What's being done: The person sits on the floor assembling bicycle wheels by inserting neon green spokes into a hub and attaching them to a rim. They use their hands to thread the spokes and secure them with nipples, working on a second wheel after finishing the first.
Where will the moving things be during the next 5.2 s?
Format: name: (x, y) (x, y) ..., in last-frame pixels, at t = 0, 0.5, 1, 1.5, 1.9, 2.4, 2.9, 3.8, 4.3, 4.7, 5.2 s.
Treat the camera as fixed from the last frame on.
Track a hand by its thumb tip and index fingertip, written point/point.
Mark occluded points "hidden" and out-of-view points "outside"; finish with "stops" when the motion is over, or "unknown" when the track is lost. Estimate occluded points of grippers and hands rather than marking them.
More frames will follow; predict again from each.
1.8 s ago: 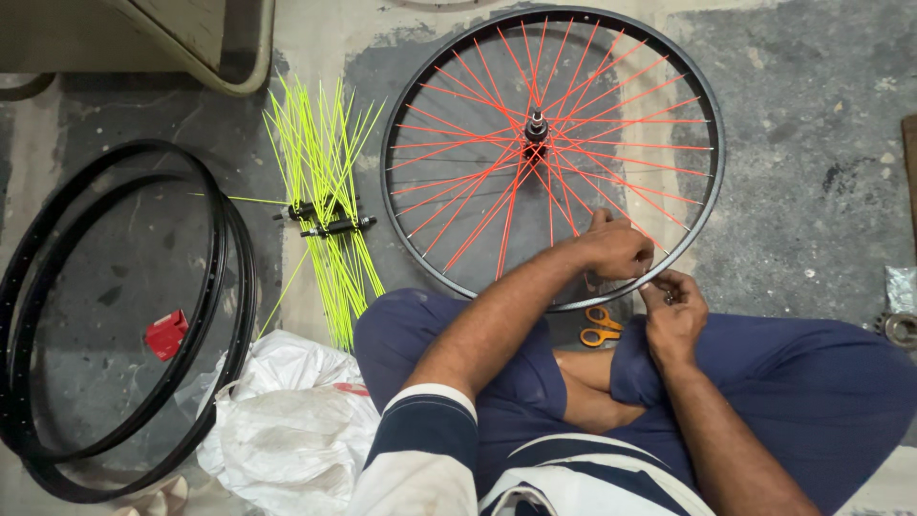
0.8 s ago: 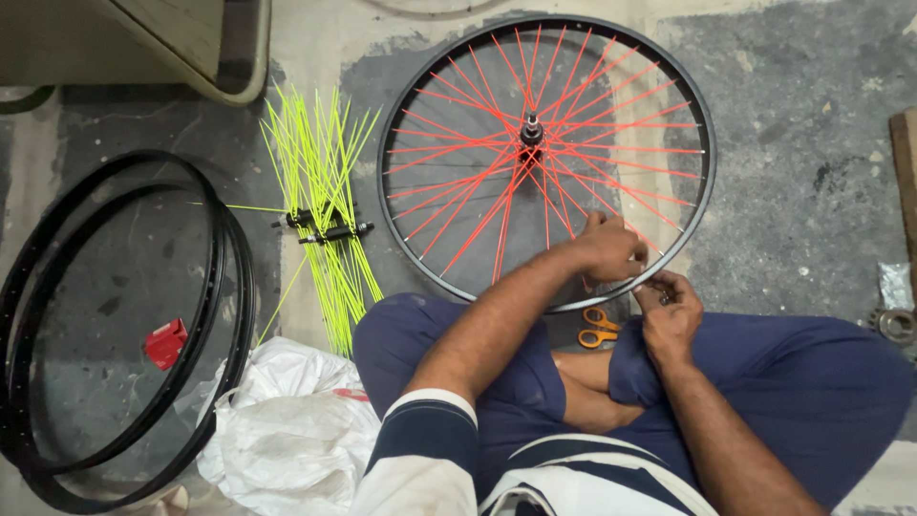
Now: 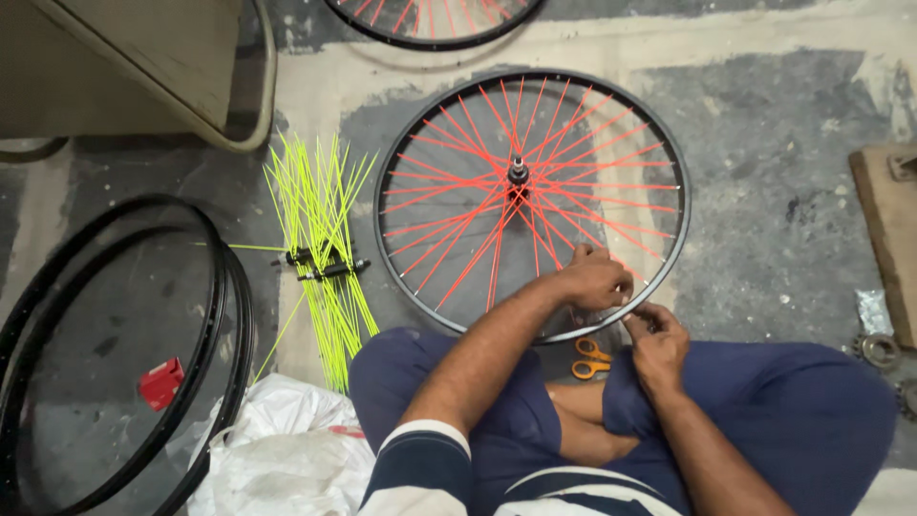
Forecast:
left hand: (624, 303)/(624, 299) (599, 286)/(582, 283) (601, 289)/(586, 278) (628, 299)/(616, 297) (564, 275)/(552, 273) (565, 270)/(549, 254) (608, 296)/(600, 290) (620, 279)/(610, 271) stops
right hand: (625, 316)/(635, 310) (625, 317)/(631, 310) (625, 315)/(630, 309) (623, 310)/(632, 305) (623, 308)/(631, 300) (624, 304)/(634, 294) (621, 341)/(616, 327) (636, 304)/(637, 298) (628, 304)/(634, 299) (631, 301)/(636, 296) (624, 301)/(630, 298)

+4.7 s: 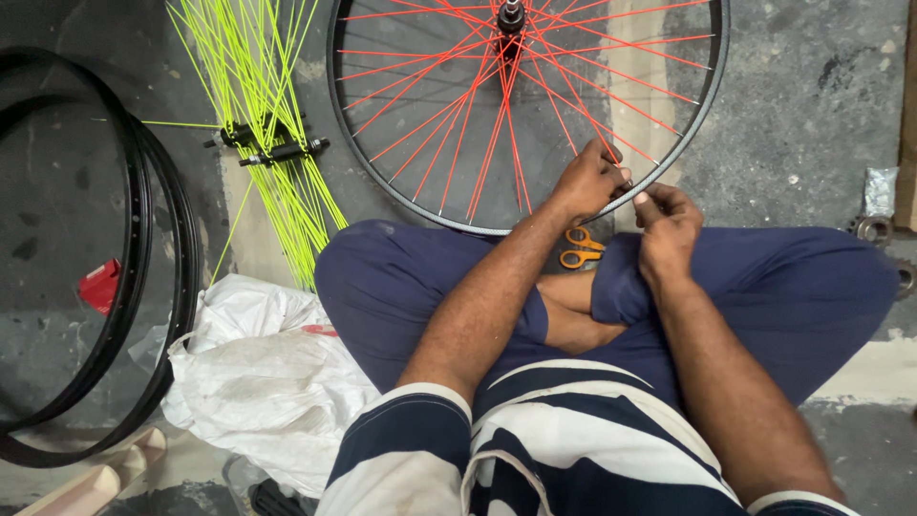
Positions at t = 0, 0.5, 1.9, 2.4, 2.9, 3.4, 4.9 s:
left hand: (626, 172)/(615, 160) (625, 171)/(612, 158) (626, 181)/(602, 153) (629, 179)/(604, 151) (624, 177)/(595, 151) (625, 174)/(597, 149) (546, 95)/(535, 91)
right hand: (637, 196)/(644, 190) (628, 197)/(636, 192) (623, 201)/(633, 193) (621, 199)/(633, 192) (618, 199)/(630, 192) (623, 197)/(634, 189) (645, 171)/(654, 168)

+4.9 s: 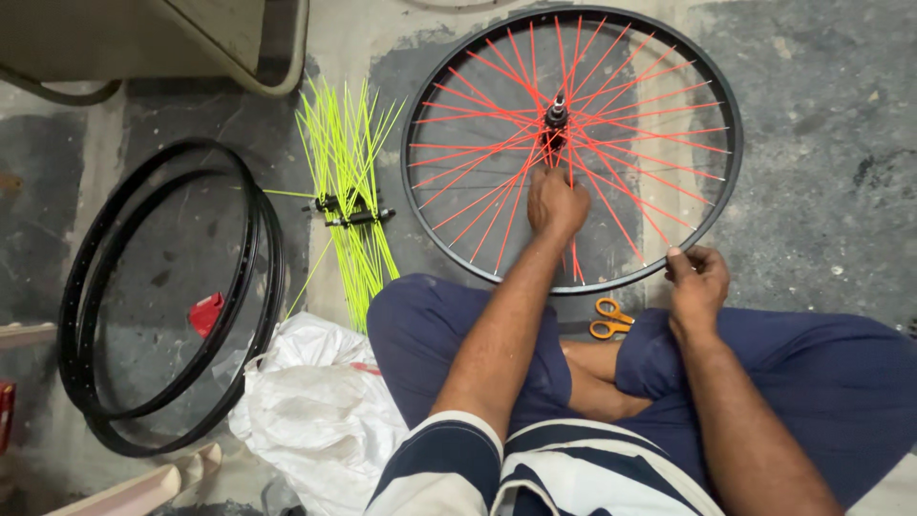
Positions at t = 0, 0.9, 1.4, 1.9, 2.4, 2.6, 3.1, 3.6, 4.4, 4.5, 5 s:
left hand: (578, 185)/(569, 182) (586, 154)/(583, 148) (551, 228)/(535, 189) (593, 254)/(572, 228) (587, 261)/(570, 238) (596, 259)/(580, 246) (638, 255)/(627, 245) (651, 245)/(631, 230) stops
right hand: (674, 252)/(683, 251) (669, 249)/(679, 249) (666, 248)/(675, 248) (665, 245)/(675, 245) (666, 246)/(674, 246) (664, 246)/(674, 245) (655, 288)/(651, 276) (669, 274)/(665, 268) (658, 258)/(678, 253) stops

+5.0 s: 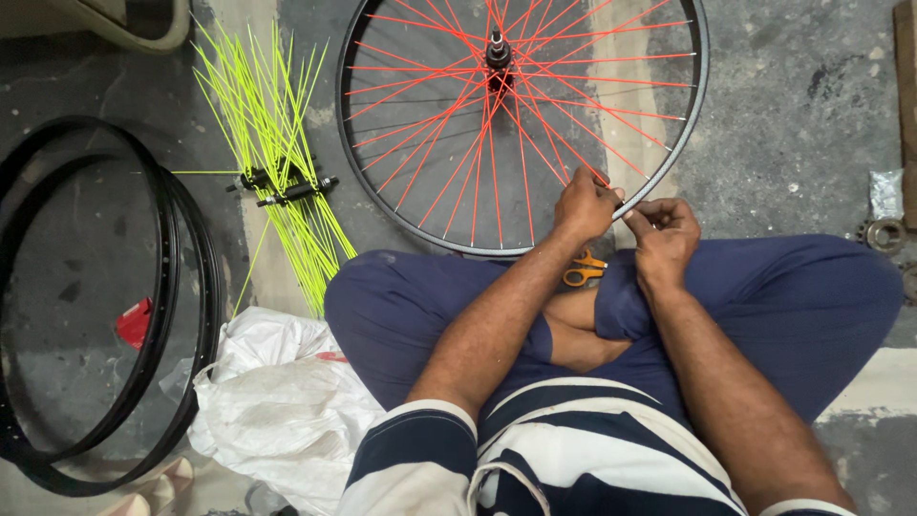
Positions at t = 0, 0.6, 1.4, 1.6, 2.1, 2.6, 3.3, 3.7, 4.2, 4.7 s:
left hand: (620, 191)/(598, 181) (623, 205)/(634, 185) (623, 204)/(638, 183) (626, 203)/(640, 183) (615, 201)/(636, 188) (617, 206)/(622, 200) (633, 206)/(620, 204) (578, 199)/(547, 171) (568, 224)/(559, 214) (587, 206)/(581, 195)
right hand: (627, 211)/(646, 208) (628, 216)/(635, 208) (629, 216)/(636, 208) (628, 218)/(637, 208) (619, 242)/(616, 224) (621, 235)/(620, 226) (627, 227)/(625, 218) (626, 224)/(624, 214) (633, 230)/(638, 222) (602, 230)/(621, 221)

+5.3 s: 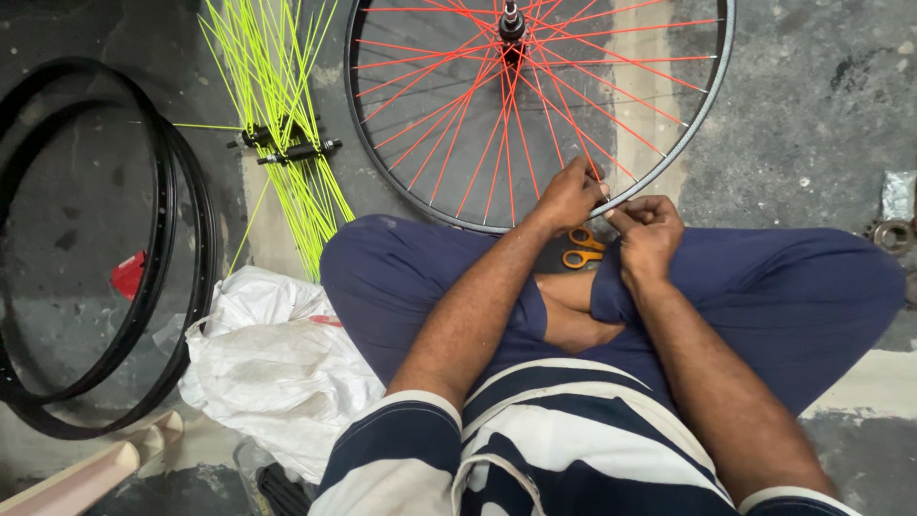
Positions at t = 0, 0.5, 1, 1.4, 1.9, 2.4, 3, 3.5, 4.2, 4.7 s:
black bicycle wheel with orange spokes: (539, 54) (536, 52) (540, 58) (544, 65) (544, 53) (537, 55) (542, 65) outside hidden hidden
left hand: (605, 187)/(596, 174) (609, 191)/(602, 170) (610, 191)/(590, 171) (615, 188)/(601, 163) (608, 189)/(588, 165) (603, 190)/(580, 170) (608, 199)/(584, 179) (612, 129)/(589, 78) (624, 172)/(613, 121) (582, 276)/(573, 238)
right hand: (609, 213)/(632, 206) (607, 211)/(619, 202) (606, 212)/(616, 206) (606, 211)/(617, 205) (601, 212)/(612, 203) (596, 213)/(606, 205) (648, 155)/(639, 166) (762, 108)/(743, 97) (773, 190)/(790, 153) (704, 245)/(717, 234)

